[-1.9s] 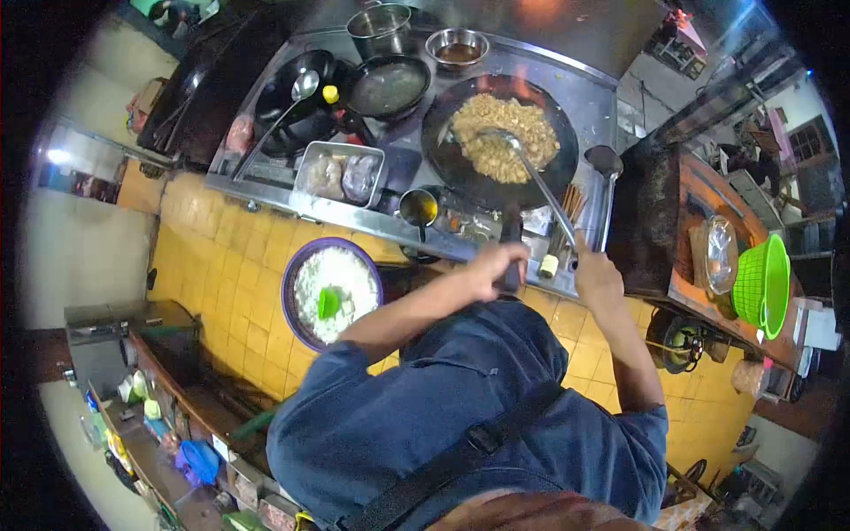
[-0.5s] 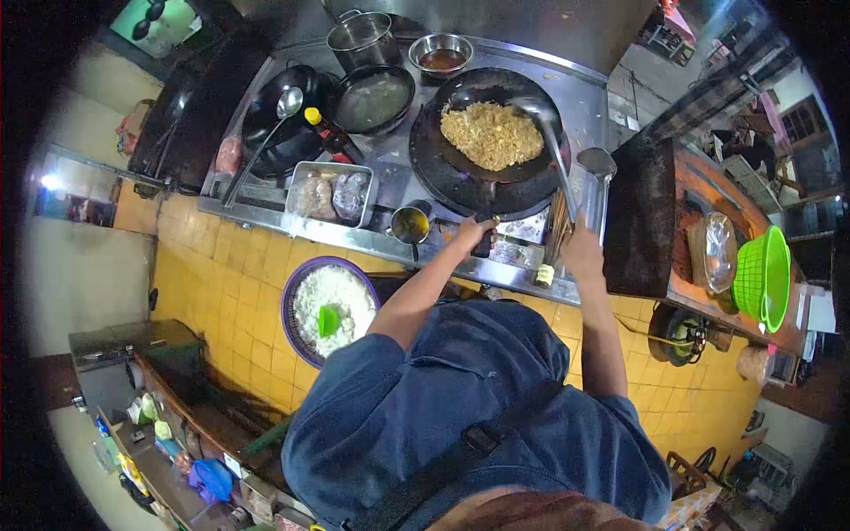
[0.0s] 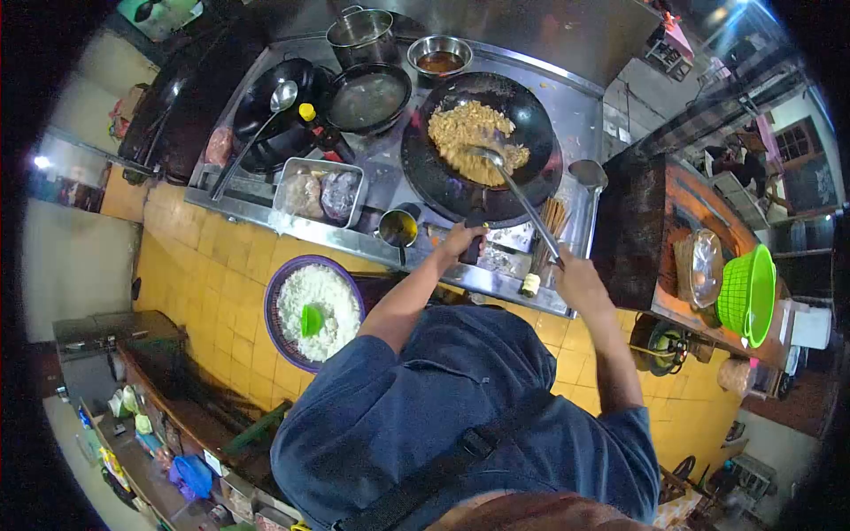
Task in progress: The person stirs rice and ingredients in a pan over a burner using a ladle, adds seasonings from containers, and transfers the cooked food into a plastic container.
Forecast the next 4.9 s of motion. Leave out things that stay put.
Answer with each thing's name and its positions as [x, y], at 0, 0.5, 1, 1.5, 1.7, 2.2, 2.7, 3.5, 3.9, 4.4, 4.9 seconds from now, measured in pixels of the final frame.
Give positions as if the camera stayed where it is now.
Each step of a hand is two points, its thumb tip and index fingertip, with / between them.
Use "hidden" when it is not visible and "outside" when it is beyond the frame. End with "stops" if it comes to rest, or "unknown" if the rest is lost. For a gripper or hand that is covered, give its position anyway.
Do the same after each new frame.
black wok with handle: [485, 135] [483, 160] [487, 158] [490, 139] [486, 134] [480, 133] [462, 160] [466, 156] [459, 140] [442, 129] [449, 135]
long-handled steel ladle: [522, 199] [512, 205] [524, 210] [520, 170] [553, 171] [525, 197] [509, 201] [527, 205] [514, 195] [511, 193] [508, 190]
left hand: [488, 227]/[485, 231] [505, 226]/[499, 235] [489, 241]/[487, 250] [488, 226]/[484, 228] [488, 225]/[483, 226] [486, 224]/[482, 228] [516, 229]/[516, 240] [489, 261]/[483, 266] [483, 228]/[470, 219] [460, 228]/[464, 223] [460, 228]/[466, 221]
right hand: [554, 257]/[561, 234] [579, 272]/[577, 246] [567, 283]/[567, 256] [544, 242]/[550, 218] [562, 238]/[574, 215] [562, 262]/[565, 242] [580, 267]/[576, 239] [559, 271]/[560, 256] [534, 263]/[529, 265] [520, 275]/[524, 281] [513, 268]/[518, 273]

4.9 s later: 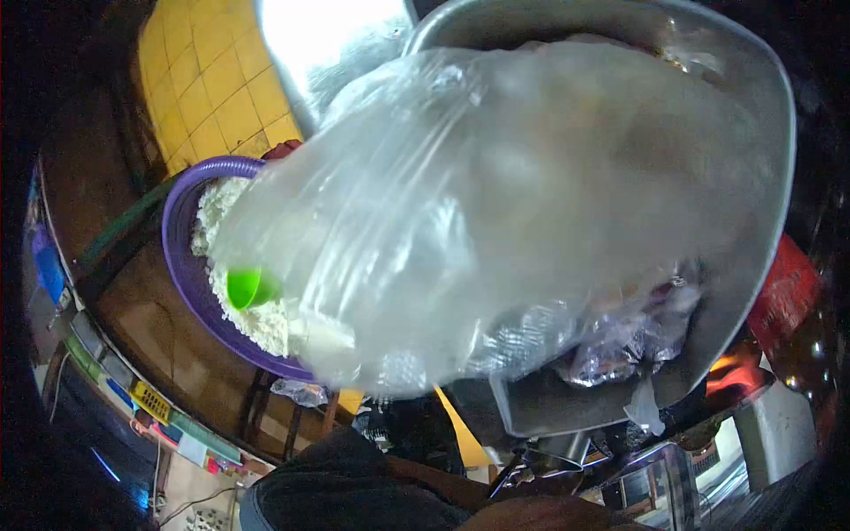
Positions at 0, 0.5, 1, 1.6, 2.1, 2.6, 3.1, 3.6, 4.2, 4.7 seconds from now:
black wok with handle: [706, 410] [694, 418] [670, 494] [658, 526] outside outside outside [672, 499] [670, 499] outside
long-handled steel ladle: [620, 481] [622, 485] [628, 513] outside outside outside outside [616, 513] [610, 522] outside
left hand: [567, 494]/[580, 471] [570, 483]/[576, 461] [569, 502]/[574, 493] [574, 524]/[566, 526] outside outside outside [573, 502]/[570, 493] [579, 500]/[571, 497] outside
right hand: [536, 474]/[532, 471] [550, 513]/[552, 508] [585, 518]/[606, 522] outside outside outside outside [567, 515]/[576, 508] [555, 530]/[578, 522] outside

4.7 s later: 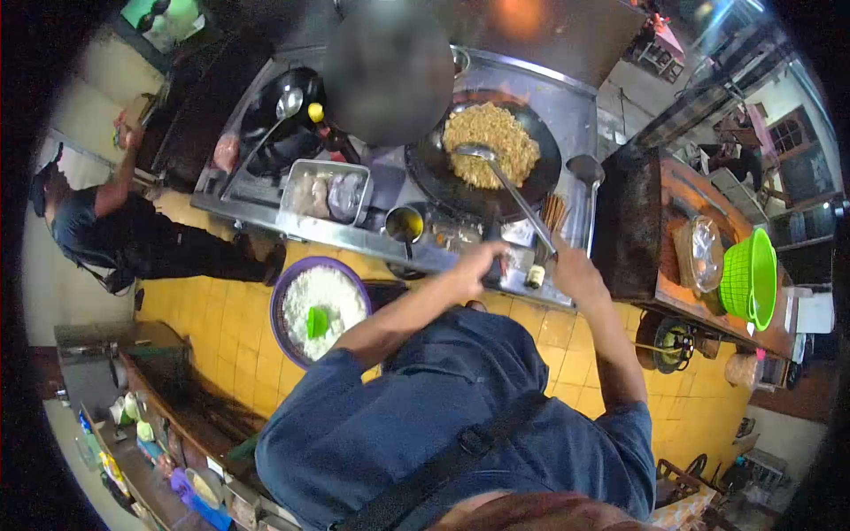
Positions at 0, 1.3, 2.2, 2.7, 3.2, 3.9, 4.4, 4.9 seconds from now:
black wok with handle: [483, 159] [481, 135] [483, 153] [490, 156] [486, 133] [478, 132] [480, 153] [487, 157]
long-handled steel ladle: [515, 196] [518, 185] [517, 203] [526, 193] [518, 175] [524, 192] [519, 200] [524, 216]
left hand: [508, 241]/[508, 252] [478, 229]/[465, 229] [501, 218]/[501, 227] [495, 240]/[494, 249] [487, 218]/[483, 219] [485, 219]/[482, 223] [521, 219]/[517, 229] [497, 225]/[495, 235]
right hand: [558, 261]/[558, 236] [536, 218]/[542, 204] [567, 265]/[566, 241] [569, 264]/[565, 243] [537, 226]/[543, 202] [558, 243]/[561, 222] [574, 260]/[571, 235] [561, 272]/[563, 246]

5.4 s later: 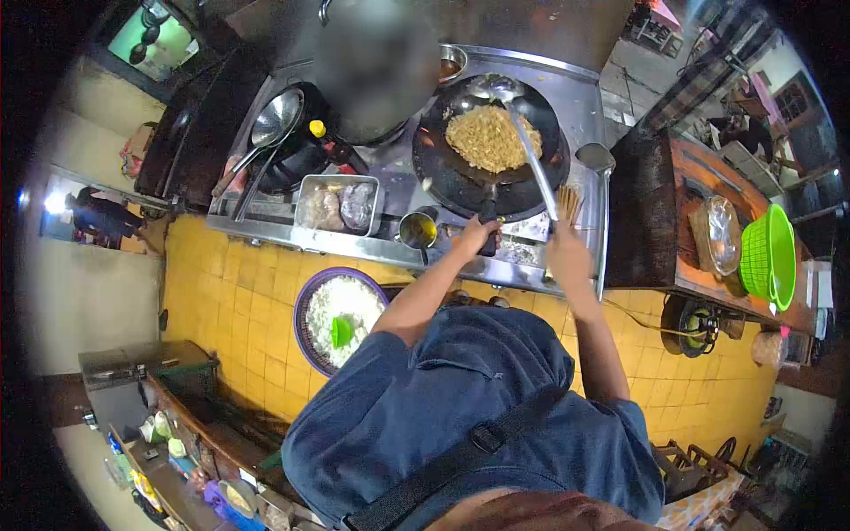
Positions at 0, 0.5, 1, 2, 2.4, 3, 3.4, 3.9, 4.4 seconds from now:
black wok with handle: [491, 135] [478, 135] [478, 139] [496, 163] [498, 164] [489, 148] [492, 130] [484, 131] [484, 131]
long-handled steel ladle: [534, 159] [524, 181] [510, 183] [532, 206] [531, 207] [549, 183] [535, 169] [532, 180] [502, 205]
left hand: [501, 219]/[498, 223] [491, 221]/[487, 224] [496, 217]/[497, 221] [513, 254]/[512, 261] [513, 252]/[512, 260] [501, 245]/[497, 250] [491, 222]/[485, 223] [475, 270]/[476, 267] [518, 254]/[511, 263]
right hand: [559, 236]/[567, 208] [537, 232]/[543, 219] [536, 240]/[542, 219] [571, 273]/[576, 250] [568, 273]/[572, 247] [584, 266]/[594, 237] [554, 228]/[564, 210] [538, 234]/[533, 238] [520, 272]/[527, 252]

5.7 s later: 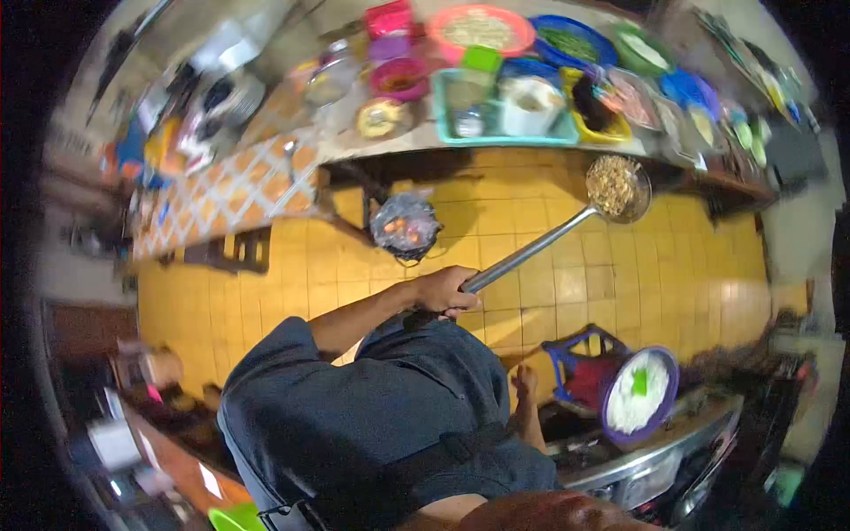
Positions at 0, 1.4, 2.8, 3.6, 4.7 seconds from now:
long-handled steel ladle: [545, 242] [221, 233] [287, 181] [285, 187] [248, 186]
small metal spoon: [290, 157] [249, 172] [308, 107] [329, 106] [134, 150]
left hand: [479, 301]/[477, 296] [228, 280]/[229, 281] [262, 243]/[268, 235] [261, 241]/[263, 242] [243, 246]/[244, 245]
right hand: [514, 362]/[516, 369] [301, 172]/[306, 170] [348, 116]/[350, 114] [365, 107]/[369, 106] [141, 89]/[150, 92]

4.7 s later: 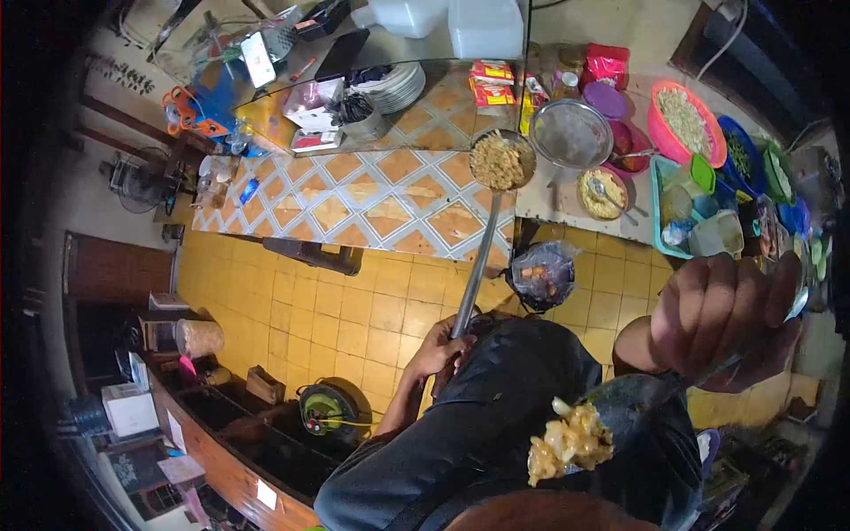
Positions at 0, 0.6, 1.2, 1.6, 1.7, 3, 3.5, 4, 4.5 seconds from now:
long-handled steel ladle: [482, 252] [432, 256] [457, 286] [533, 314] [547, 324] hidden hidden hidden hidden
small metal spoon: [671, 388] [618, 366] [485, 194] stops
left hand: [474, 338]/[471, 335] [431, 323]/[427, 323] [486, 354]/[479, 356] [577, 372]/[573, 378] [590, 376]/[585, 383] outside outside/[444, 518] [355, 447]/[365, 443] [312, 338]/[318, 338]
right hand: [797, 332]/[772, 306] [748, 244]/[724, 253] [501, 235]/[500, 219] [572, 289]/[567, 284] [577, 295]/[572, 291] [562, 329]/[561, 322] [369, 39]/[366, 19] outside outside

